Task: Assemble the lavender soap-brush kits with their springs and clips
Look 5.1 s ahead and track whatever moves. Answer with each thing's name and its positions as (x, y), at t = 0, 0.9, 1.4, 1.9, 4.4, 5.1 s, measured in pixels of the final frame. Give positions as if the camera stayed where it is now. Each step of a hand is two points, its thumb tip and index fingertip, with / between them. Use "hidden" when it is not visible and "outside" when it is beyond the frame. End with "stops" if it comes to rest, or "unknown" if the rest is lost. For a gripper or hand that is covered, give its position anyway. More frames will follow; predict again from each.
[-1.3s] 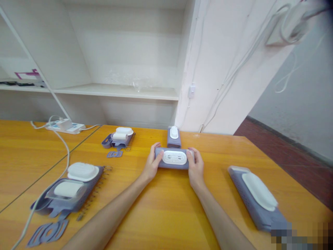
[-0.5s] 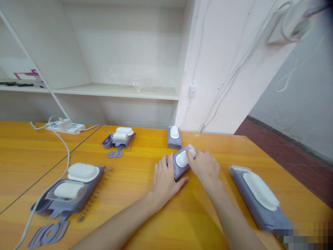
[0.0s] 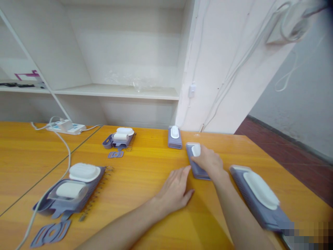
assembled lavender soap brush: (198, 160) (221, 145) stops
white oval brush head: (85, 172) (85, 172) (85, 172) (86, 172) (102, 171) (199, 163)
white roller: (71, 190) (71, 190) hidden hidden hidden (188, 168)
clear plastic cap: (68, 197) (68, 197) hidden hidden hidden (188, 169)
left hand: (192, 191)/(191, 167) (180, 191)/(185, 174) unknown
right hand: (195, 156)/(200, 151) (199, 151)/(201, 145) (191, 160)/(189, 153) (190, 161)/(189, 154) (165, 203)/(168, 213) (204, 167)/(203, 173)

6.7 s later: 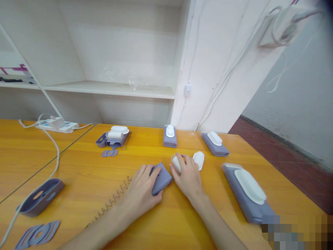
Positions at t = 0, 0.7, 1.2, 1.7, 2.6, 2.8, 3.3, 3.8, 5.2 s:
clear plastic cap: (176, 165) (182, 164) (181, 164) (178, 157) (181, 154) (181, 153) (185, 153) stops
lavender brush housing: (155, 181) (144, 159) (158, 160) (156, 163) (158, 162) (159, 164) stops
long metal spring: (110, 203) (113, 183) stops
left hand: (157, 188)/(162, 168) (149, 168)/(152, 152) (162, 168)/(165, 152) (160, 174)/(164, 155) (165, 172)/(164, 154) (166, 176)/(164, 157) (166, 177)/(163, 157) (166, 177)/(161, 155) (165, 178)/(160, 154)
right hand: (175, 165)/(177, 155) (186, 154)/(182, 154) (182, 154)/(183, 154) (178, 152)/(184, 154) (180, 158)/(183, 149) (180, 157)/(183, 148) (177, 157)/(178, 153) (176, 158)/(174, 154) (173, 160)/(171, 153)

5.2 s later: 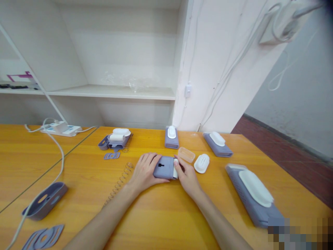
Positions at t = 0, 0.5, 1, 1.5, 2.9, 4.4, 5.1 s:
white roller: (176, 169) (175, 166) (176, 153) (177, 155) (173, 148) (172, 151) (176, 152)
clear plastic cap: (186, 155) (186, 155) (186, 155) (186, 155) (185, 153) (174, 152) (177, 152)
lavender brush housing: (162, 167) (162, 165) (165, 154) (166, 156) (163, 152) (162, 152) (166, 152)
left hand: (168, 181)/(162, 156) (168, 179)/(163, 155) (171, 166)/(165, 147) (172, 169)/(166, 148) (169, 162)/(160, 144) (168, 163)/(162, 144) (171, 163)/(166, 144)
right hand: (175, 162)/(173, 155) (175, 160)/(173, 152) (170, 155)/(177, 144) (173, 156)/(177, 146) (187, 155)/(189, 151) (176, 150)/(177, 145) (179, 150)/(179, 145)

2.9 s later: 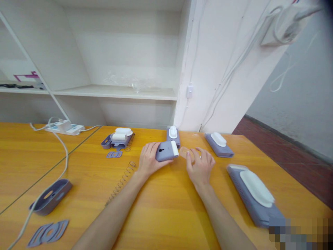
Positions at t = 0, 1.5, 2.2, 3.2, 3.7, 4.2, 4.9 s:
white oval brush head: (203, 163) (203, 163) (203, 163) (203, 163) (203, 161) (177, 148) (166, 151)
white roller: (175, 148) (174, 150) (177, 151) (179, 156) (181, 157) hidden hidden
clear plastic cap: (186, 153) (176, 152) (179, 152) (180, 156) (181, 157) (183, 161) hidden
lavender brush housing: (165, 151) (164, 151) (167, 151) (169, 156) (170, 157) (172, 159) (168, 159)
left hand: (170, 161)/(161, 144) (170, 162)/(164, 144) (172, 163)/(168, 144) (174, 169)/(169, 149) (176, 170)/(171, 149) (178, 164)/(173, 146) (162, 151)/(162, 148)
right hand: (189, 154)/(190, 151) (177, 149)/(179, 145) (180, 150)/(180, 145) (184, 151)/(184, 149) (196, 155)/(199, 150) (181, 146)/(186, 146) (174, 157)/(169, 149)

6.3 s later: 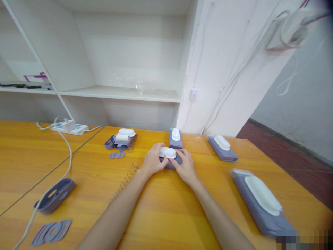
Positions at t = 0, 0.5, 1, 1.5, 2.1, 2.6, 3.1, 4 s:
white oval brush head: (168, 152) (167, 154) (168, 151) (168, 154) (171, 154) (173, 153) (175, 154) (175, 156)
left hand: (165, 157)/(165, 146) (163, 155)/(166, 147) (168, 151)/(165, 147) (169, 154)/(166, 147) (174, 167)/(165, 153) (175, 163)/(165, 153) (176, 163)/(167, 153) (180, 168)/(176, 168)
right hand: (171, 158)/(173, 150) (168, 165)/(172, 151) (169, 165)/(173, 150) (172, 159)/(173, 153) (176, 159)/(177, 153) (175, 160)/(180, 150) (178, 159)/(180, 151) (181, 154)/(180, 154)

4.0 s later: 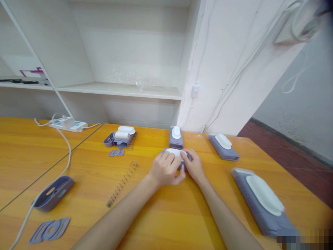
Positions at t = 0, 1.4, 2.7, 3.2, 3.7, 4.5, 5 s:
long metal spring: (122, 183) (122, 178) (169, 171) (190, 157) (199, 153) (194, 165) (195, 165)
flat lavender clip plate: (50, 230) (50, 230) (125, 193) (174, 176) (169, 170) (172, 150) (174, 149)
left hand: (181, 166)/(176, 167) (125, 171)/(129, 158) (131, 223)/(140, 199) (177, 182)/(178, 172) (173, 176)/(168, 171) (177, 157)/(176, 152) (174, 151)/(176, 150)
right hand: (182, 153)/(180, 153) (182, 153)/(181, 151) (166, 171)/(164, 164) (175, 162)/(177, 157) (180, 157)/(181, 160) (178, 156)/(178, 150) (179, 156)/(180, 150)

